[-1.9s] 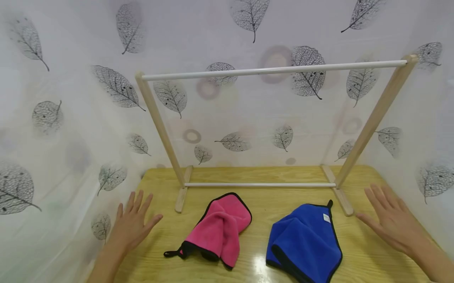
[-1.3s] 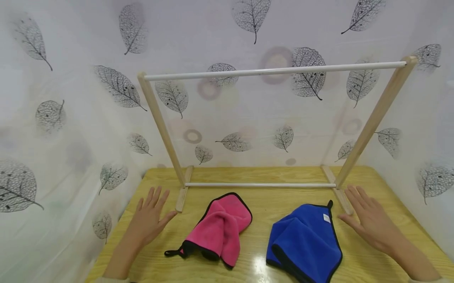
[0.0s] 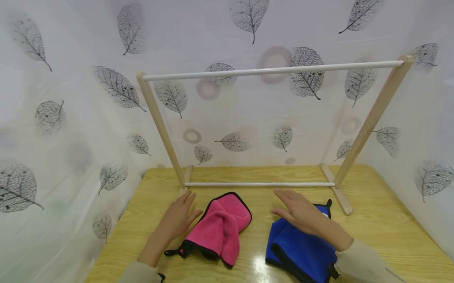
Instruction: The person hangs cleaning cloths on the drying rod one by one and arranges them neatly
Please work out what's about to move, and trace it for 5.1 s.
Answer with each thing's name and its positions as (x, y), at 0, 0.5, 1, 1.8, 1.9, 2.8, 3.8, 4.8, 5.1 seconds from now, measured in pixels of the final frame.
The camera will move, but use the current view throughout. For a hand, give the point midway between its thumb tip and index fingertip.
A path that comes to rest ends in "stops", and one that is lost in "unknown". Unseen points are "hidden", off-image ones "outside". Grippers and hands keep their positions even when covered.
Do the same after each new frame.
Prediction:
pink cloth with black trim: (219, 228) (219, 228) (219, 228) (219, 229) (219, 229) (220, 223) (224, 219) (219, 217) (218, 215)
left hand: (198, 203) (203, 202) (208, 200) (213, 203) (213, 203) (212, 200) (217, 186) (207, 184) (200, 181)
right hand: (274, 201) (256, 199) (248, 205) (249, 217) (249, 217) (244, 203) (237, 191) (243, 197) (245, 198)

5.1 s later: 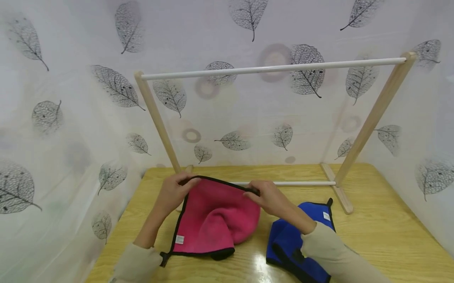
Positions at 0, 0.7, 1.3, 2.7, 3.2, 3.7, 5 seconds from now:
pink cloth with black trim: (217, 215) (214, 212) (219, 208) (225, 202) (225, 193) (222, 175) (221, 131)
left hand: (200, 180) (186, 178) (182, 177) (181, 173) (175, 166) (168, 153) (153, 100)
right hand: (245, 197) (258, 190) (269, 183) (268, 170) (271, 162) (271, 146) (273, 88)

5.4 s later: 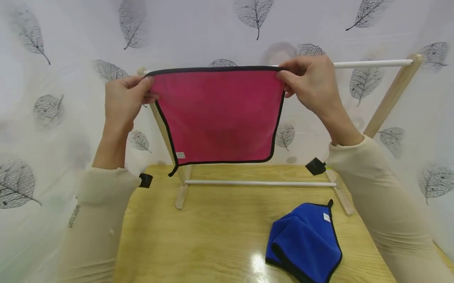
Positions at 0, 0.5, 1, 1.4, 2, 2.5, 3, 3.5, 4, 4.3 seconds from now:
pink cloth with black trim: (219, 115) (215, 99) (211, 91) (210, 89) (212, 88) (214, 92) (215, 99) stops
left hand: (153, 78) (149, 59) (146, 49) (145, 46) (150, 45) (154, 53) (154, 56) (158, 69) (157, 69) (155, 66)
right hand: (277, 71) (274, 56) (270, 47) (269, 40) (270, 41) (269, 47) (269, 52) (262, 69) (264, 66) (265, 64)

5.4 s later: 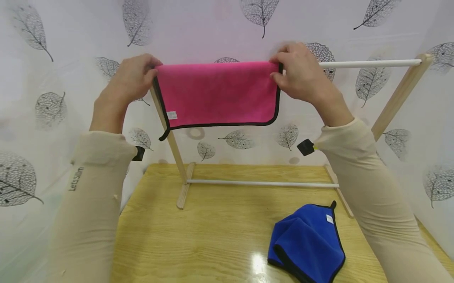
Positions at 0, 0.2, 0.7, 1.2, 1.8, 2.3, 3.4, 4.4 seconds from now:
left hand: (156, 66) (158, 65) (157, 68) (155, 66) (153, 68) (153, 68) (147, 73) (182, 136)
right hand: (272, 68) (273, 65) (274, 69) (275, 67) (275, 66) (275, 65) (299, 69) (311, 130)

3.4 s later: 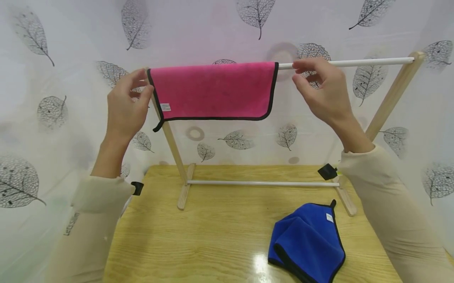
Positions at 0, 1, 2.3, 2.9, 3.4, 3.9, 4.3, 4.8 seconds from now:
left hand: (146, 76) (181, 137) (218, 181) (239, 191) (257, 202) (268, 215) (278, 218) (284, 224)
right hand: (294, 69) (308, 129) (303, 186) (307, 202) (313, 206) (319, 216) (320, 221) (319, 225)

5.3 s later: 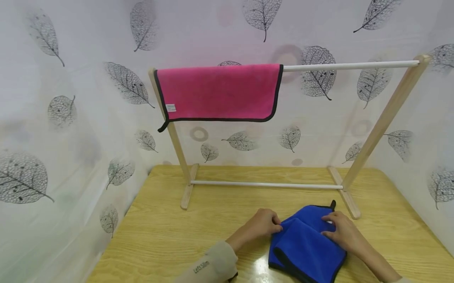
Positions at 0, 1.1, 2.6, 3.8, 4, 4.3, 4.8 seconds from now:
blue cloth with black trim: (308, 244) (307, 242) (303, 241) (298, 230) (296, 228) (292, 223) (286, 207)
left hand: (281, 230) (285, 229) (295, 204) (274, 191) (270, 188) (264, 184) (246, 173)
right hand: (322, 228) (324, 220) (301, 209) (310, 209) (310, 209) (311, 208) (326, 206)

